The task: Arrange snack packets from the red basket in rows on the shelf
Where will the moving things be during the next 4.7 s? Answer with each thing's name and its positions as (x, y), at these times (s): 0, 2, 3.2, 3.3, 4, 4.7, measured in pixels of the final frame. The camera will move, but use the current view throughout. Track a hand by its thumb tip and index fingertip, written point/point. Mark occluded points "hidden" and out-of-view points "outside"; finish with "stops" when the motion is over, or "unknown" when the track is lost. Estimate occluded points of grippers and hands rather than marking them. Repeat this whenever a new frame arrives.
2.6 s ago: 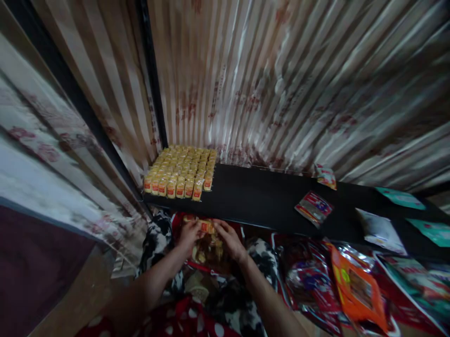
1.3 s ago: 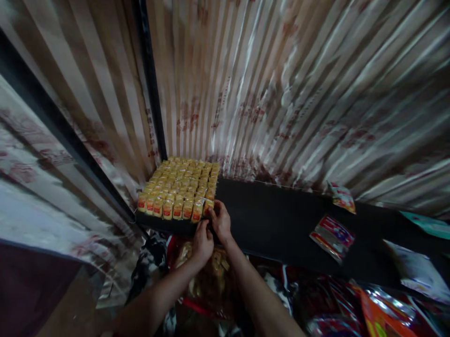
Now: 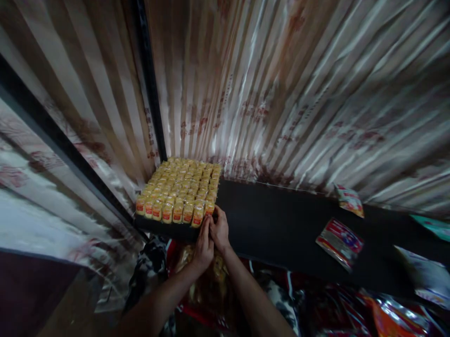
yellow snack packet with red label: hidden hidden (223, 248) (221, 239) (209, 213) (208, 211)
left hand: (210, 240)/(210, 219) (207, 275)/(212, 263) (218, 258)/(219, 252) (214, 251)/(214, 241) (199, 233)/(203, 225) (202, 233)/(205, 222)
right hand: (211, 215)/(213, 207) (216, 274)/(212, 262) (225, 257)/(225, 252) (224, 245)/(223, 239) (211, 221)/(211, 214) (211, 218)/(211, 216)

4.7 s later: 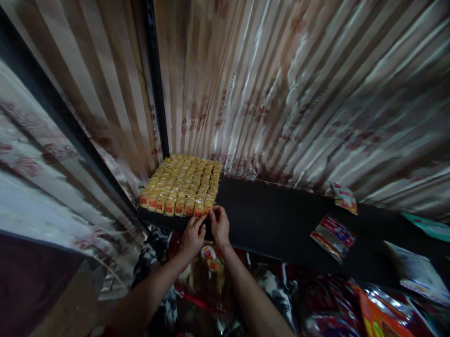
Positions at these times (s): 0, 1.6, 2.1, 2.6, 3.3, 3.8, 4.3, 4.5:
yellow snack packet with red label: hidden hidden (208, 262) (203, 263) (180, 215) (177, 210) stops
left hand: (203, 226)/(206, 216) (209, 274)/(212, 264) (204, 268)/(205, 258) (201, 270)/(197, 264) (170, 232)/(171, 226) (173, 226)/(179, 217) (174, 228)/(181, 218) (173, 231)/(180, 219)
right hand: (212, 211)/(212, 210) (218, 262)/(217, 262) (216, 258)/(215, 257) (210, 262)/(208, 255) (184, 216)/(185, 208) (181, 215)/(180, 207) (183, 225)/(176, 216) (183, 229)/(176, 217)

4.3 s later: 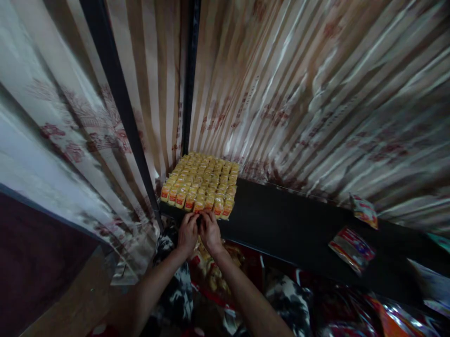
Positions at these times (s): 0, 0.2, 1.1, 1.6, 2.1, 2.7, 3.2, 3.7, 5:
yellow snack packet with red label: hidden hidden hidden hidden (222, 265) (229, 264) (215, 231) (209, 210) (207, 210)
right hand: (204, 222)/(197, 212) (203, 226)/(197, 214) (219, 283)/(218, 278) (217, 272)/(213, 270) unknown

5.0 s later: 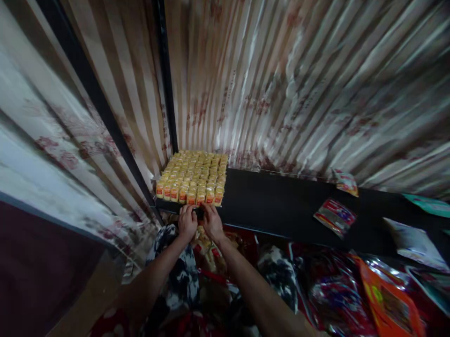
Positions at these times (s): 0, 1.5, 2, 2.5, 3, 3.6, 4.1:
yellow snack packet with red label: hidden (217, 247) (210, 233) (203, 227) (202, 228) (213, 207) (210, 201)
left hand: (193, 213)/(197, 207) (216, 252)/(217, 248) (204, 240)/(205, 231) (192, 231)/(197, 223) (197, 224)/(197, 216) (194, 212)/(195, 204) (195, 209)/(195, 201)
right hand: (206, 215)/(200, 203) (224, 242)/(223, 241) (220, 234)/(217, 232) (210, 236)/(210, 226) (207, 231)/(209, 227) (212, 212)/(214, 208) (211, 206)/(214, 201)

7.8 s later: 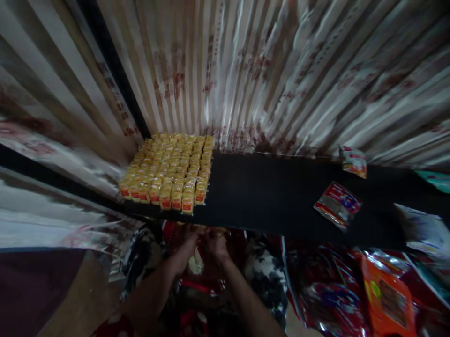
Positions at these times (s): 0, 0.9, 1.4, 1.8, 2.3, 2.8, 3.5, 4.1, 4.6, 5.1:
yellow snack packet with red label: hidden (213, 250) (219, 244) (216, 227) (202, 201) (200, 199) (200, 199) (199, 202) stops

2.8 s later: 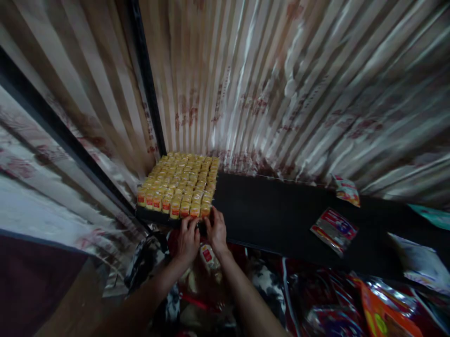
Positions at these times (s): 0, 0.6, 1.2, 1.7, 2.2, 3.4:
yellow snack packet with red label: hidden hidden hidden hidden (208, 262) (239, 227)
left hand: (196, 230)/(200, 219) (195, 233)/(200, 220) (210, 271)/(211, 270) unknown
right hand: (208, 217)/(210, 206) (205, 218)/(209, 206) (218, 256)/(217, 256) unknown

